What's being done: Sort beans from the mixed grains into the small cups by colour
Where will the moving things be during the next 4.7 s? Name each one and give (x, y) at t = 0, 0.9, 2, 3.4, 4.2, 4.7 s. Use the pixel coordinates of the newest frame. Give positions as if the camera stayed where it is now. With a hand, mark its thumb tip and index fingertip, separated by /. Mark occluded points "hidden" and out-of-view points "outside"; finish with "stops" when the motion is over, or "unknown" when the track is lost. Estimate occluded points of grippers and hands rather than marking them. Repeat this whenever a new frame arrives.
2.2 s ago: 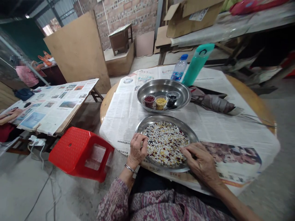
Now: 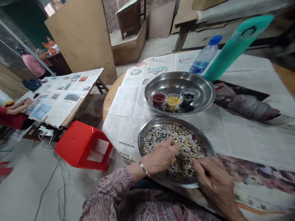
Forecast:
mixed grains and beans: (177, 147) (175, 149) (167, 142) (173, 148) (171, 142) (174, 149)
left hand: (174, 152)/(177, 153) (168, 149)/(162, 141) (194, 160)/(196, 158) (170, 147)/(176, 146) (191, 159)/(195, 157) (178, 144)/(185, 145)
right hand: (194, 163)/(193, 168) (201, 160)/(196, 156) (209, 162)/(202, 158) (204, 161)/(200, 157) stops

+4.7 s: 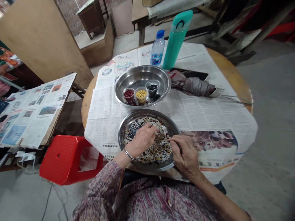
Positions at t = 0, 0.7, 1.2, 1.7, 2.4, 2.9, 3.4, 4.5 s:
left hand: (152, 134)/(158, 133) (150, 150)/(157, 149) (147, 131)/(150, 132) (134, 134)/(136, 129) (154, 156)/(154, 152) (140, 139)/(147, 138) (127, 129)/(133, 127) (163, 132)/(157, 121)

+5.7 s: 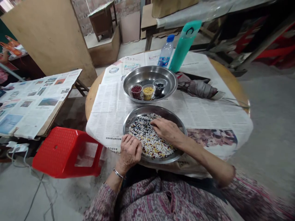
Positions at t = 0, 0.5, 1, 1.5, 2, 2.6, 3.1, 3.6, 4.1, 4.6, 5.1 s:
left hand: (140, 143)/(140, 148) (141, 144)/(139, 150) (143, 145)/(140, 149) (143, 145)/(140, 148) (143, 145)/(140, 149) (142, 145)/(140, 149) (144, 144)/(141, 147) (132, 133)/(139, 125) (138, 125)/(143, 121) (145, 125)/(148, 120) (142, 118)/(146, 117)
right hand: (153, 126)/(150, 125) (136, 132)/(133, 131) (148, 149)/(149, 148) (146, 136)/(148, 139) (154, 129)/(153, 131) (140, 126)/(138, 128) (159, 123)/(155, 124) (145, 127)/(140, 128) (156, 119)/(148, 118) (170, 130)/(163, 127) (171, 131)/(163, 128)

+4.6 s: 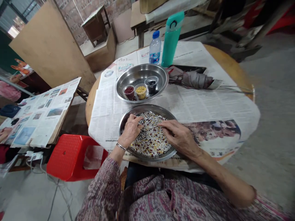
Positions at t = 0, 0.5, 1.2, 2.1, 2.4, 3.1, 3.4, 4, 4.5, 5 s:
left hand: (141, 125)/(144, 120) (137, 119)/(141, 117) (165, 131)/(162, 126) (143, 125)/(146, 127) (130, 133)/(136, 132) (130, 139)/(135, 139) (131, 139)/(130, 133) (132, 138)/(133, 136) stops
right hand: (164, 128)/(157, 126) (165, 128)/(157, 126) (170, 127)/(161, 120) (167, 128)/(160, 120) (161, 130)/(156, 126) (142, 123)/(138, 121) (134, 148)/(130, 144) (164, 141)/(157, 132) (146, 120)/(142, 118) (152, 147)/(150, 153)

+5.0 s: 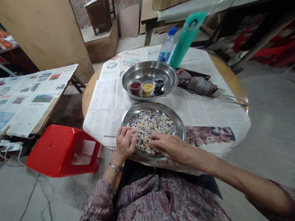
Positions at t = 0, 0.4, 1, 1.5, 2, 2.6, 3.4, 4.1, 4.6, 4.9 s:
right hand: (155, 146)/(152, 151) (151, 135)/(139, 134) (140, 140)/(137, 140) (141, 126)/(137, 123) (158, 131)/(152, 130) (140, 144)/(135, 142) (155, 127)/(152, 127) (158, 119)/(153, 117) (132, 135)/(131, 134) (151, 124)/(148, 125)

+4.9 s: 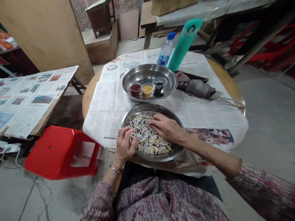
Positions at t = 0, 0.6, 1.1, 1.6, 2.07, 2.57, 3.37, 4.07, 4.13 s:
right hand: (151, 125)/(148, 126) (144, 139)/(142, 140) (158, 121)/(153, 120) (141, 131)/(136, 132) (145, 137)/(138, 137) (160, 136)/(158, 129) (152, 149)/(146, 152) (138, 133)/(134, 129) (142, 133)/(138, 131)

